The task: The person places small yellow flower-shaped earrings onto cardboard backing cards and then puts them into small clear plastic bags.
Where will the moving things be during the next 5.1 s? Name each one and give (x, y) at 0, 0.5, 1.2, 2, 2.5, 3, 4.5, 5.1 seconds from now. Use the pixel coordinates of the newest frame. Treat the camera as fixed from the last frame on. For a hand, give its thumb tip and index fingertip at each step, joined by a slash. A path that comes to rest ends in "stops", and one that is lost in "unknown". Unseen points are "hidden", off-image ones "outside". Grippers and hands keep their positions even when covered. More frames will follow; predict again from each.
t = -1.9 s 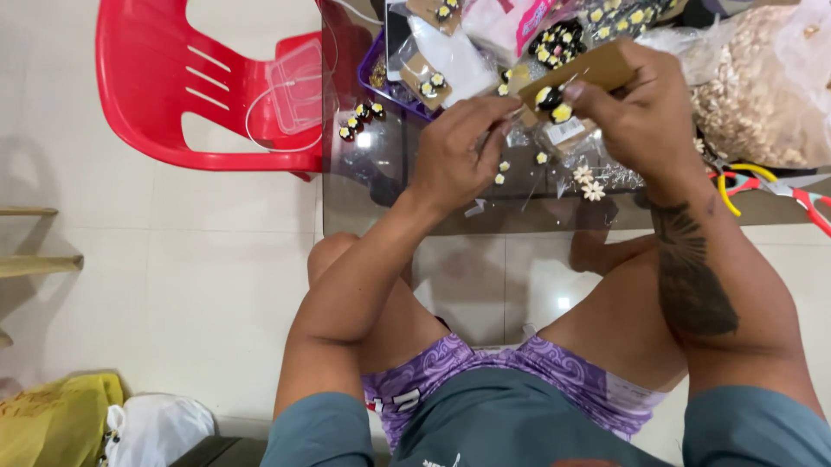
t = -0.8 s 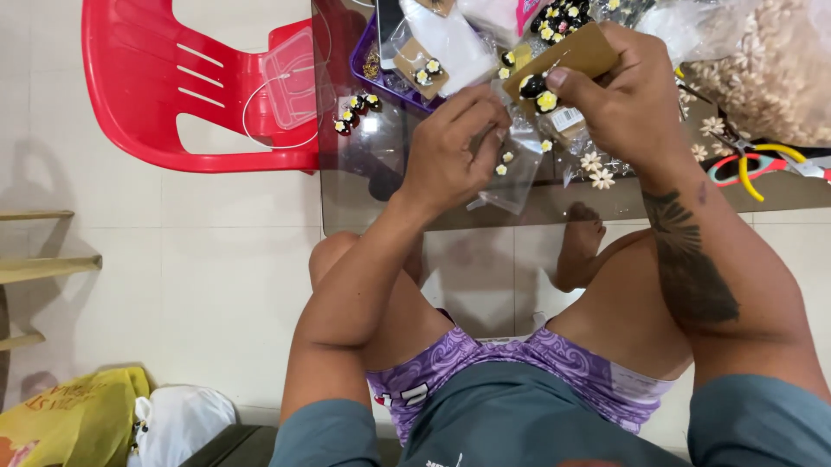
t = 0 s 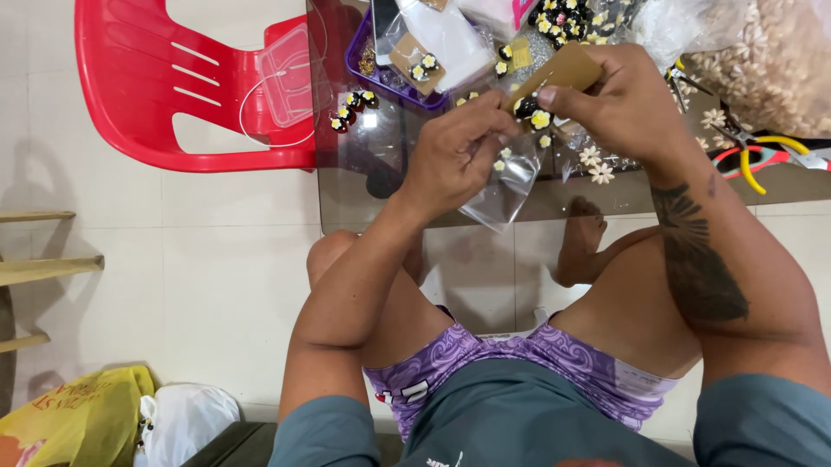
brown card with flower earrings: (552, 83) (565, 102) (559, 108) (533, 98) (540, 107) (544, 115) (547, 101) (547, 94)
small clear plastic bag: (504, 184) (512, 195) (509, 201) (508, 193) (517, 178) (504, 184) (495, 168) (504, 166)
left hand: (499, 132)/(513, 137) (505, 146)/(525, 152) (518, 147)/(535, 156) (506, 138)/(516, 136) (514, 146)/(523, 145) (513, 139)/(508, 97) (496, 130)/(502, 106) (499, 140)/(509, 139)
right hand: (539, 96)/(550, 100) (551, 119)/(539, 99) (521, 124)/(540, 115) (553, 120)/(550, 100) (541, 128)/(556, 118) (553, 129)/(569, 128) (545, 120)/(550, 124) (552, 108)/(548, 106)

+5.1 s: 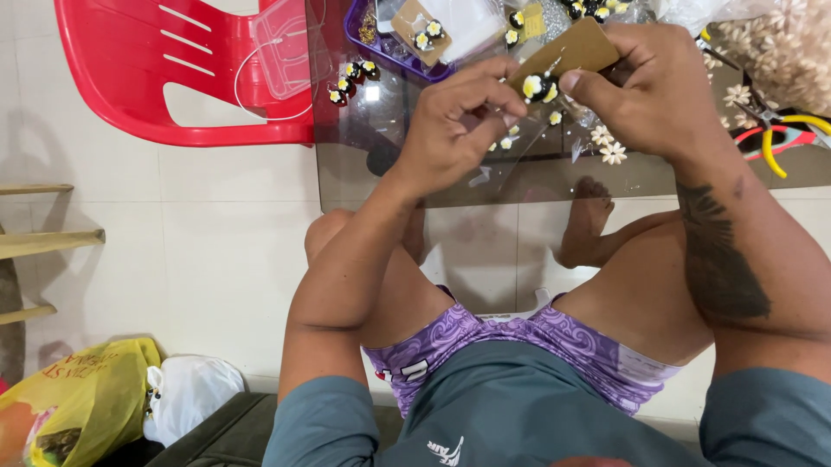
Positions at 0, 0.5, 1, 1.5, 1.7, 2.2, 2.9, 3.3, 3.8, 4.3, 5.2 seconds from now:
brown card with flower earrings: (564, 62) (562, 91) (571, 88) (560, 91) (556, 91) (554, 111) (553, 139) (568, 146) (558, 125) (554, 114) (560, 104)
small clear plastic bag: (514, 143) (513, 159) (515, 160) (524, 163) (527, 163) (520, 158) (529, 160) (545, 155) (525, 151) (515, 149) (512, 156)
left hand: (510, 113)/(521, 113) (520, 124)/(526, 131) (524, 120)/(532, 126) (526, 121)/(529, 121) (520, 120)/(525, 120) (528, 128)/(537, 133) (523, 141)/(535, 148) (531, 148)/(539, 155) (523, 132)/(525, 134) (522, 127)/(520, 128) (522, 124)/(525, 129)
right hand: (569, 79)/(564, 77) (565, 110)/(579, 107) (558, 98)/(568, 96) (573, 82)/(577, 79) (576, 76)/(583, 78) (565, 101)/(551, 94) (547, 119)/(554, 126) (559, 110)/(558, 122) (579, 104)/(557, 114) (600, 121)/(558, 106) (581, 87)/(568, 91)

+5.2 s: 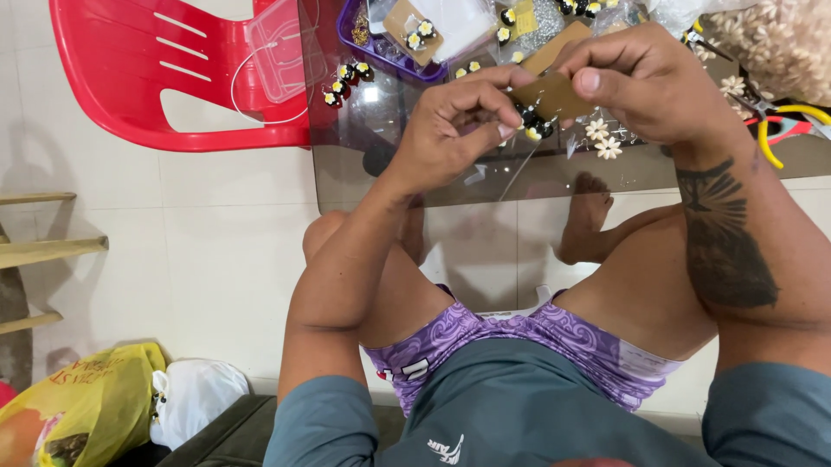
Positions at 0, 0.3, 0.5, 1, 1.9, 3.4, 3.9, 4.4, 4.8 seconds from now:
brown card with flower earrings: (551, 100) (547, 89) (549, 87) (533, 112) (546, 72) hidden hidden (600, 45) (591, 56)
small clear plastic bag: hidden hidden hidden hidden hidden hidden hidden (466, 53) (481, 39)
left hand: (513, 122)/(516, 126) (509, 119)/(514, 118) (512, 117)/(520, 92) (517, 118)/(524, 66) (539, 113)/(535, 76) unknown
right hand: (571, 83)/(559, 87) (574, 55)/(569, 90) (575, 50)/(583, 85) (551, 76)/(569, 93) (581, 27)/(577, 59) unknown

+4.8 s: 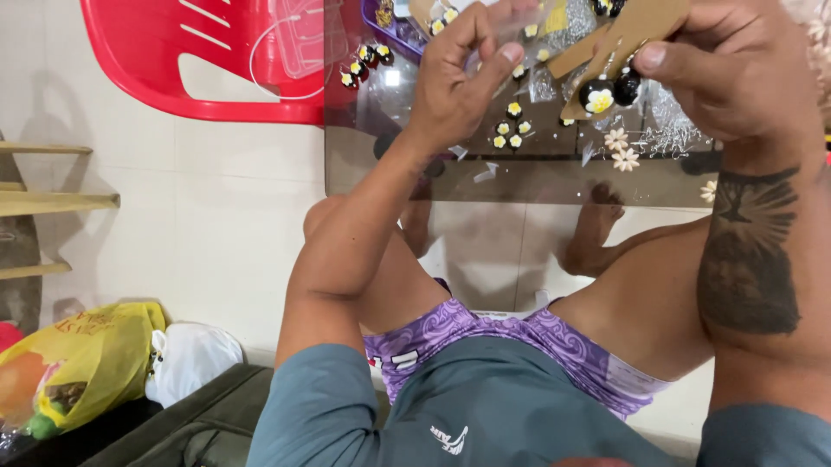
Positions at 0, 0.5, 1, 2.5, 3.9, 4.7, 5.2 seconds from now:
brown card with flower earrings: (623, 54) (631, 30) (597, 25) (593, 12) (574, 46) (590, 18) (589, 15)
small clear plastic bag: (512, 26) (527, 31) (534, 52) (565, 102) (526, 139) (536, 116) (534, 124)
left hand: (514, 46)/(484, 64) (503, 38)/(529, 28) (520, 71)/(540, 52) (540, 94)/(538, 102) (531, 97)/(534, 95) (539, 104)/(546, 82) (517, 87)/(546, 84)
right hand: (638, 58)/(621, 47) (646, 30)/(640, 22) (602, 30)/(607, 45) (608, 9)/(605, 34) (581, 45)/(574, 48) (599, 5)/(601, 33) outside/(612, 22)

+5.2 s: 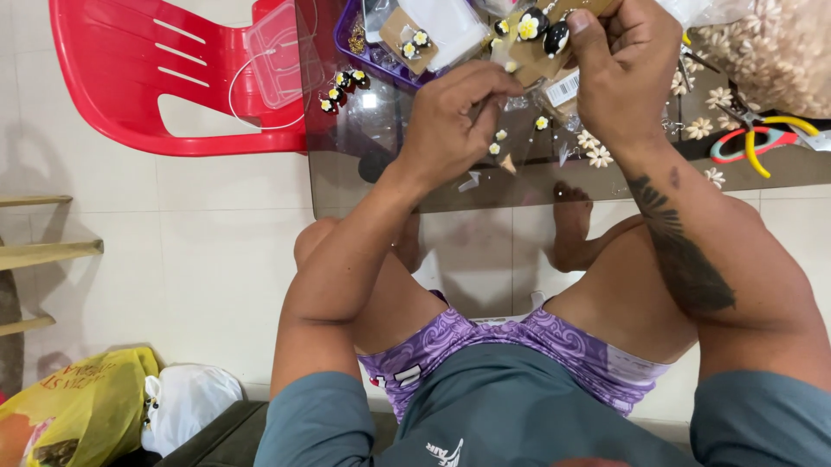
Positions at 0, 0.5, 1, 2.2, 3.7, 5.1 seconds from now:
brown card with flower earrings: (551, 29) (540, 34) (538, 51) (546, 84) (558, 143) (554, 103)
small clear plastic bag: (512, 132) (504, 143) (501, 147) (515, 157) (511, 161) (507, 153)
left hand: (492, 99)/(519, 94) (495, 97)/(515, 98) (492, 99)/(513, 99) (507, 112)/(512, 113) (508, 144)/(523, 154) (507, 122)/(525, 130)
right hand: (575, 3)/(571, 33) (554, 27)/(549, 44) (549, 54)/(552, 59) (554, 119)/(529, 50) (577, 111)/(539, 118) (555, 96)/(612, 115)

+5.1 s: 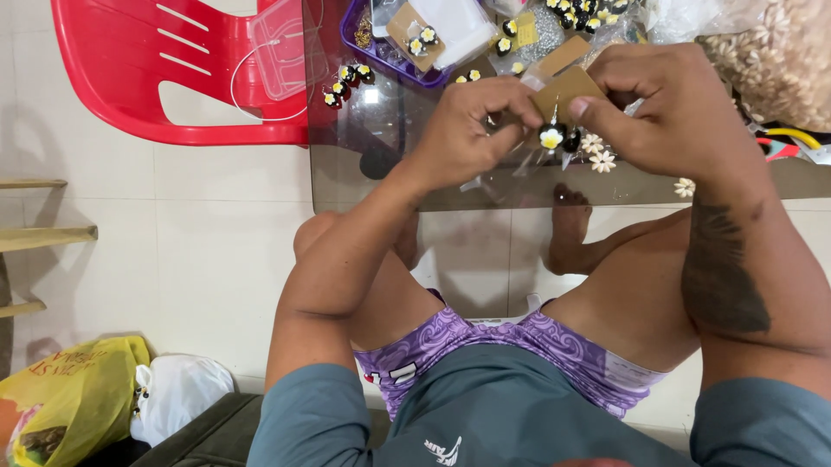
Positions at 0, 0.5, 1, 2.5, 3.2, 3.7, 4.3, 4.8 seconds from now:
brown card with flower earrings: (567, 104) (577, 98) (575, 108) (572, 75) (581, 69) (572, 78) (561, 73) (564, 80)
small clear plastic bag: (517, 153) (539, 140) (542, 153) (520, 161) (524, 159) (513, 169) (507, 173) (515, 164)
left hand: (518, 121)/(537, 130) (531, 124)/(546, 126) (540, 127)/(545, 128) (535, 127)/(541, 128) (530, 120)/(546, 118) (525, 126)/(544, 124) stops
right hand: (569, 97)/(626, 118) (579, 90)/(620, 108) (591, 74)/(599, 124) (585, 71)/(586, 104) (591, 68)/(599, 91) (576, 74)/(599, 99) (562, 84)/(584, 99) (564, 85)/(593, 111)

